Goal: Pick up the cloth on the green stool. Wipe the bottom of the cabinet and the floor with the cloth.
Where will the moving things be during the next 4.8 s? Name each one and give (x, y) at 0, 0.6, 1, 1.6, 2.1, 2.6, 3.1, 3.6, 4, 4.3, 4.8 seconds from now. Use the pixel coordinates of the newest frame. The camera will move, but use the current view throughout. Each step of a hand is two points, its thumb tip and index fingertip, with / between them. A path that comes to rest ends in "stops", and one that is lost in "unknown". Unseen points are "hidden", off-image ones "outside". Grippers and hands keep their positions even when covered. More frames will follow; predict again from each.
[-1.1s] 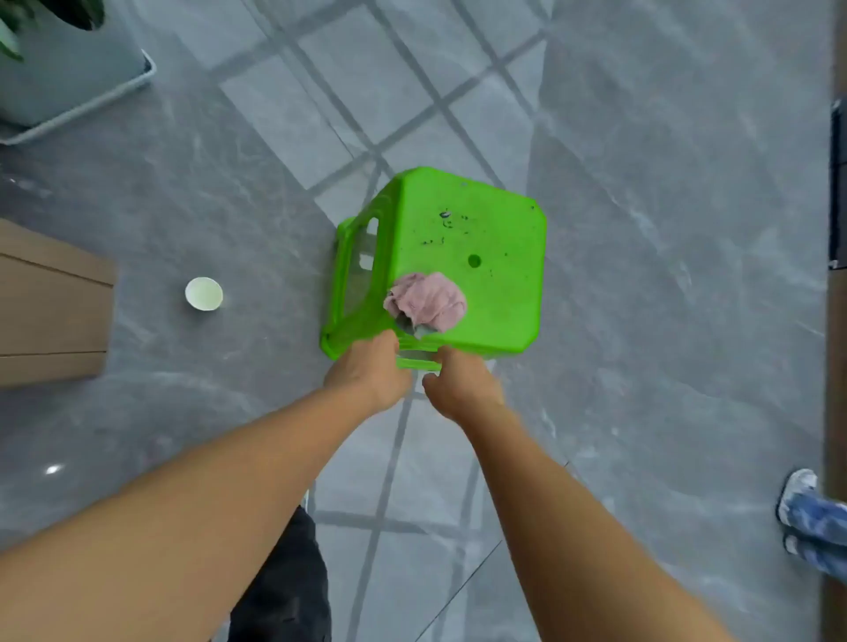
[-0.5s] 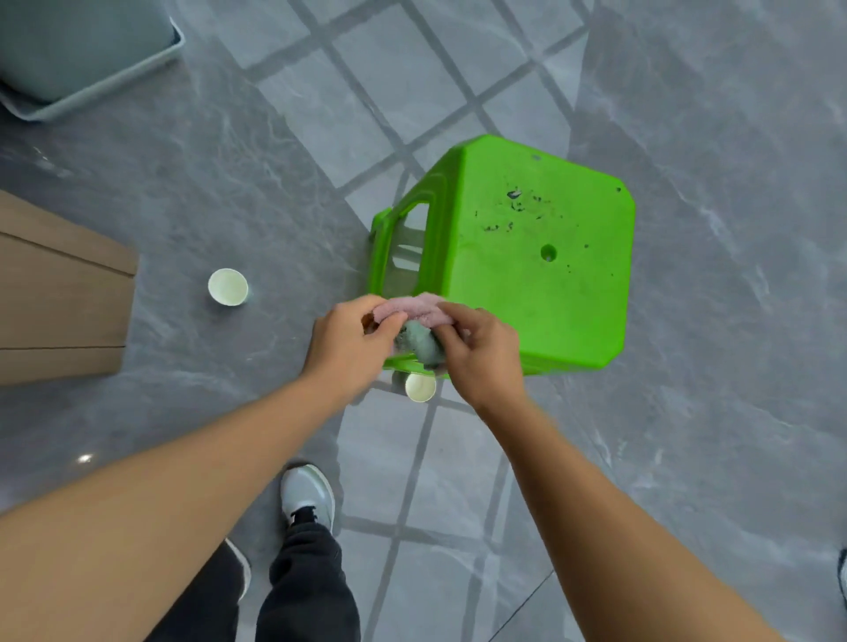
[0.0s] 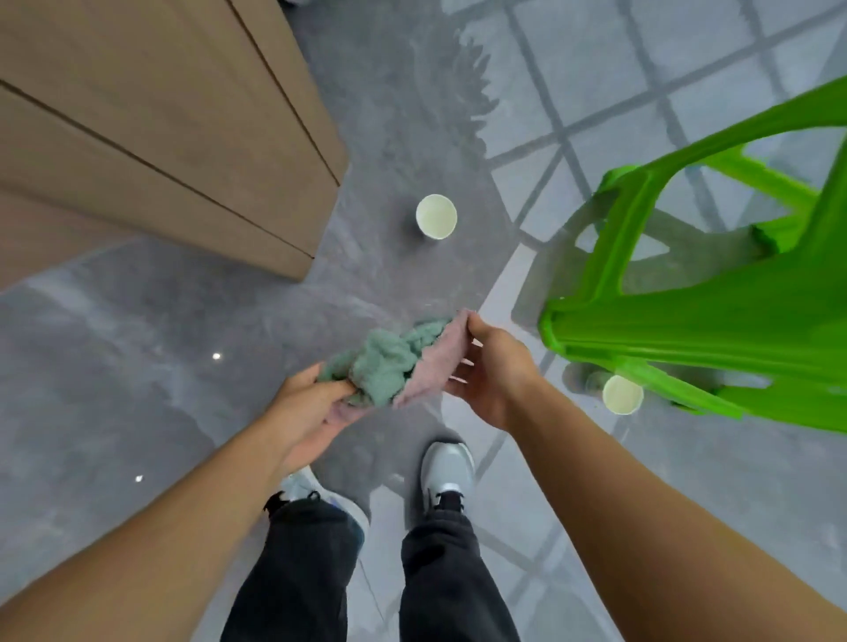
pink and green cloth: (397, 365) (320, 272) (361, 199) (332, 237) (300, 297) (330, 254) (284, 314) (219, 291) (274, 314) (209, 287) (330, 272)
left hand: (364, 389)/(369, 366) (301, 312)/(267, 305) (317, 334)/(263, 328) (314, 333)/(258, 326) (314, 336)/(254, 325) (299, 355)/(229, 353) (301, 360)/(229, 354) (299, 356)/(229, 352) stops
right hand: (467, 316)/(442, 330) (324, 277)/(351, 227) (352, 224)/(392, 161) (325, 250)/(348, 207) (303, 327)/(313, 282) (320, 282)/(350, 239) (293, 369)/(271, 356) (213, 322)/(192, 292) (261, 351)/(244, 325) (208, 314)/(189, 292) (334, 305)/(313, 295)

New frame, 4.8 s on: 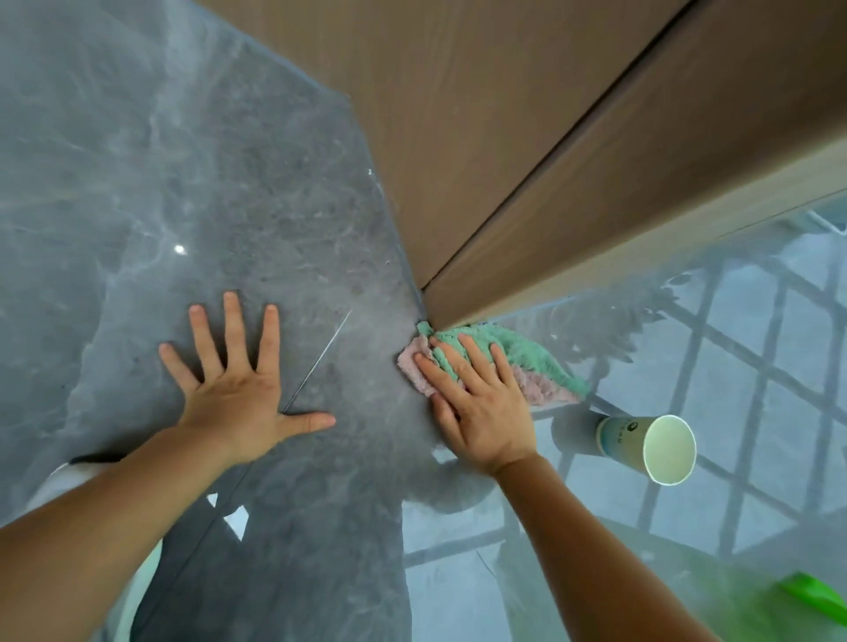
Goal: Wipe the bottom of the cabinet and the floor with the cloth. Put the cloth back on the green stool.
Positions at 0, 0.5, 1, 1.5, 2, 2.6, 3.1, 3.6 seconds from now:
pink and green cloth: (490, 364) (554, 370) (566, 376) (423, 402) (436, 441) (552, 628) outside hidden
left hand: (343, 413)/(266, 305) (345, 411)/(268, 302) (349, 415)/(269, 303) (342, 416)/(305, 322) (452, 466)/(447, 425) (574, 632)/(595, 614) unknown
right hand: (436, 394)/(424, 355) (493, 342)/(528, 318) (511, 359)/(527, 321) (413, 417)/(386, 406) (445, 471)/(472, 399) (585, 624)/(567, 585) outside unknown

